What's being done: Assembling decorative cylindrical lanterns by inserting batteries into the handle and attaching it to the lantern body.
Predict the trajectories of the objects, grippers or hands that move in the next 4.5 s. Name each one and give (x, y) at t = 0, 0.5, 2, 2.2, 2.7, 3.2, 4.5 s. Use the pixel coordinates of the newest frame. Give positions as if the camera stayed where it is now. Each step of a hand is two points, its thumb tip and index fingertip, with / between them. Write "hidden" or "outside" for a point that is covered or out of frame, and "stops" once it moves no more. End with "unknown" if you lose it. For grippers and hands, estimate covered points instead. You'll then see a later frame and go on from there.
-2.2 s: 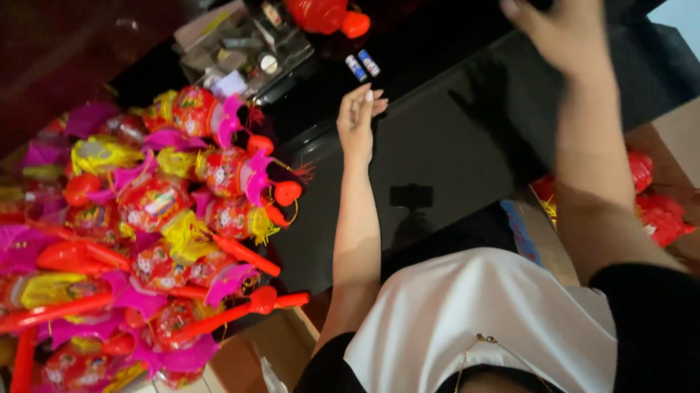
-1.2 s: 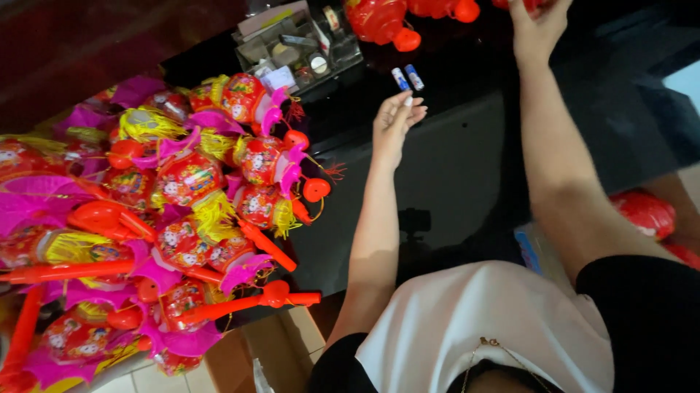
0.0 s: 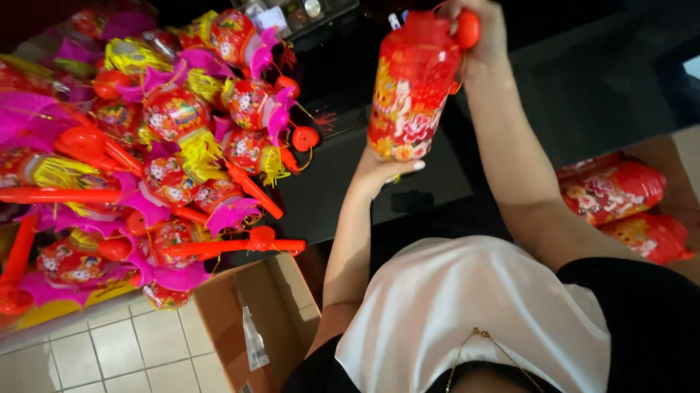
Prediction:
red cylindrical lantern: (412, 90) (401, 77) (352, 73) (353, 73) (376, 77) (388, 107) (356, 111)
red plastic lantern handle: (454, 85) hidden (425, 61) (423, 64) (422, 100) (434, 131) (434, 81)
left hand: (422, 167)/(400, 124) (413, 151)/(396, 151) (382, 139)/(374, 145) (383, 139)/(375, 144) (396, 152)/(386, 152) (400, 152)/(371, 107) (363, 118)/(333, 112)
right hand: outside/(467, 16) (449, 31)/(425, 35) (432, 50)/(414, 69) (431, 51)/(412, 72) (425, 91)/(397, 74) (424, 116)/(402, 89) (429, 62)/(406, 68)

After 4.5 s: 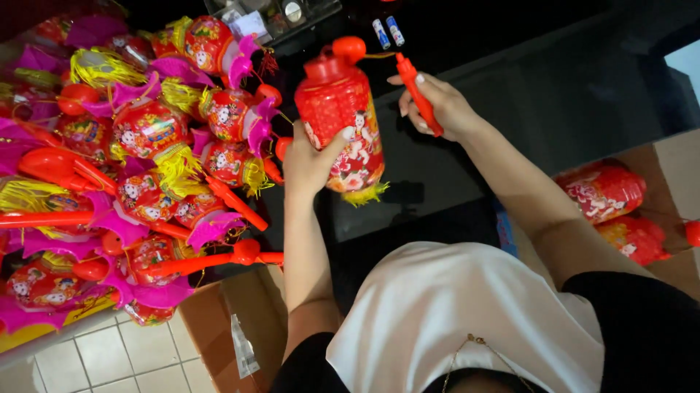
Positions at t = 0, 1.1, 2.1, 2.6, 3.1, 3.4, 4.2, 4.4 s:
red cylindrical lantern: (340, 126) (298, 103) stops
red plastic lantern handle: (419, 95) (399, 97) (396, 83) stops
left hand: (347, 136)/(316, 126) (386, 83)/(397, 72) (368, 74)/(380, 61) (365, 71)/(379, 60) stops
right hand: (414, 77)/(391, 80) (397, 93)/(396, 109) (408, 89)/(417, 97) (410, 88)/(415, 91) (407, 91)/(412, 85) (407, 91)/(408, 88) (405, 92)/(407, 85) (403, 92)/(404, 79)

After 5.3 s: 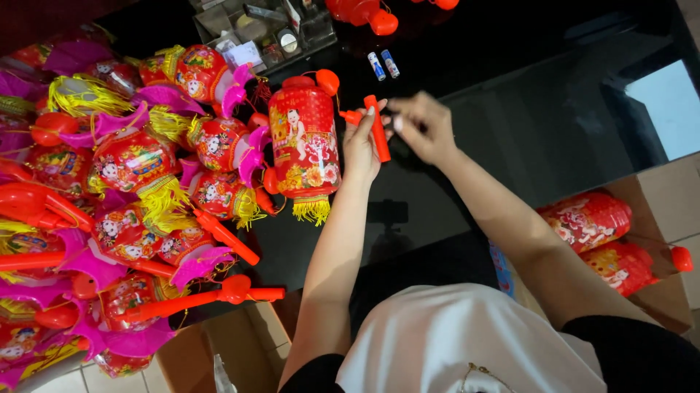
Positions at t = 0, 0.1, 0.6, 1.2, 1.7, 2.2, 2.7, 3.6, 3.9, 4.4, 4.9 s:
blue and white AA battery: (376, 67) (376, 67) (376, 67) (374, 87) (394, 76) (386, 82) (384, 93) hidden hidden hidden hidden
blue and white AA battery: (390, 63) (390, 63) (390, 63) (390, 63) (390, 63) (390, 63) (390, 63) (390, 84) (385, 88) (397, 90) (389, 91)
left hand: (374, 110)/(367, 113) (374, 110)/(368, 113) (356, 101)/(372, 114) (367, 101)/(383, 108) (377, 107)/(379, 111) (373, 107)/(377, 111) (377, 111)/(375, 115) (378, 110)/(379, 116) (377, 111)/(376, 116) (385, 113)/(379, 121) (380, 109)/(377, 117)
right hand: (393, 122)/(397, 120) (390, 84)/(401, 65) (377, 79)/(381, 60) (378, 96)/(370, 74) (391, 81)/(387, 59) (387, 82)/(385, 62) (381, 94)/(386, 91) (388, 85)/(383, 64) (384, 88)/(385, 79) (392, 100)/(394, 71) (384, 87)/(393, 66)

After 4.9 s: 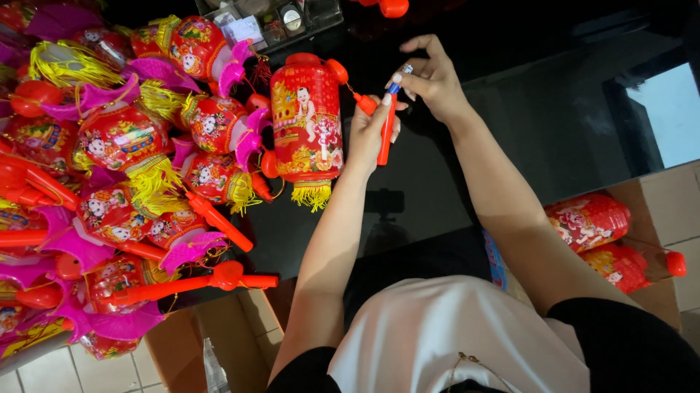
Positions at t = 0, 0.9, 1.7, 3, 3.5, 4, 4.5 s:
red plastic lantern handle: (386, 130) (377, 116) (389, 111) (385, 106) (393, 111) (392, 114) (405, 120)
left hand: (388, 99)/(384, 106) (347, 97)/(367, 95) (361, 92)/(366, 78) (379, 97)/(375, 80) (381, 99)/(379, 86) (376, 96)/(373, 93) (387, 103)/(385, 84)
right hand: (393, 75)/(404, 53) (366, 117)/(372, 74) (389, 117)/(388, 100) (395, 116)/(391, 104) (400, 114)/(395, 109) (388, 123)/(390, 108) (406, 107)/(399, 114)

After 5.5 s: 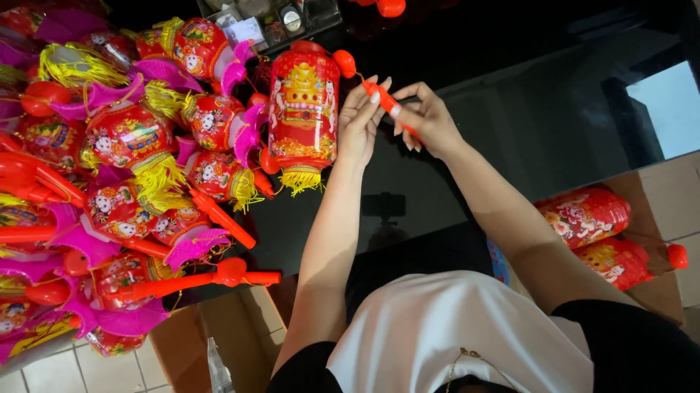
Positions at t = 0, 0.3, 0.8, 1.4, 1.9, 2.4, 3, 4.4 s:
left hand: (377, 95)/(374, 77) (378, 98)/(373, 77) (385, 101)/(377, 85) stops
right hand: (392, 111)/(394, 97) (393, 111)/(391, 109) (391, 121)/(397, 118) (388, 121)/(394, 108) (400, 106)/(395, 117) (395, 118)/(392, 112) (397, 107)/(392, 105) (398, 101)/(394, 127)

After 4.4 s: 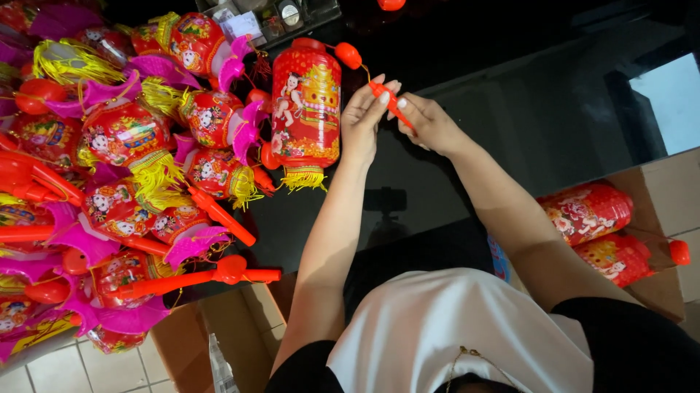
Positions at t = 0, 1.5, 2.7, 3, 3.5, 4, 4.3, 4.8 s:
red cylindrical lantern: (306, 105) (306, 105) (306, 105) (306, 105) (338, 116) (366, 111) (376, 145) (368, 122)
red plastic lantern handle: (394, 107) (396, 98) (400, 106) (409, 96) (413, 100) (417, 101) (418, 125) (411, 111)
left hand: (390, 96)/(383, 76) (387, 95)/(385, 88) (392, 97)/(396, 88) (421, 131)/(397, 89) (354, 124)/(281, 78) (332, 133)/(349, 106) (342, 145)/(365, 119) (342, 155)/(359, 115)
right hand: (400, 96)/(396, 123) (398, 95)/(395, 120) (404, 97)/(399, 126) (409, 87)/(397, 102) (412, 87)/(400, 107) (415, 89)/(400, 89) (419, 107)/(403, 111) (404, 114)/(403, 109)

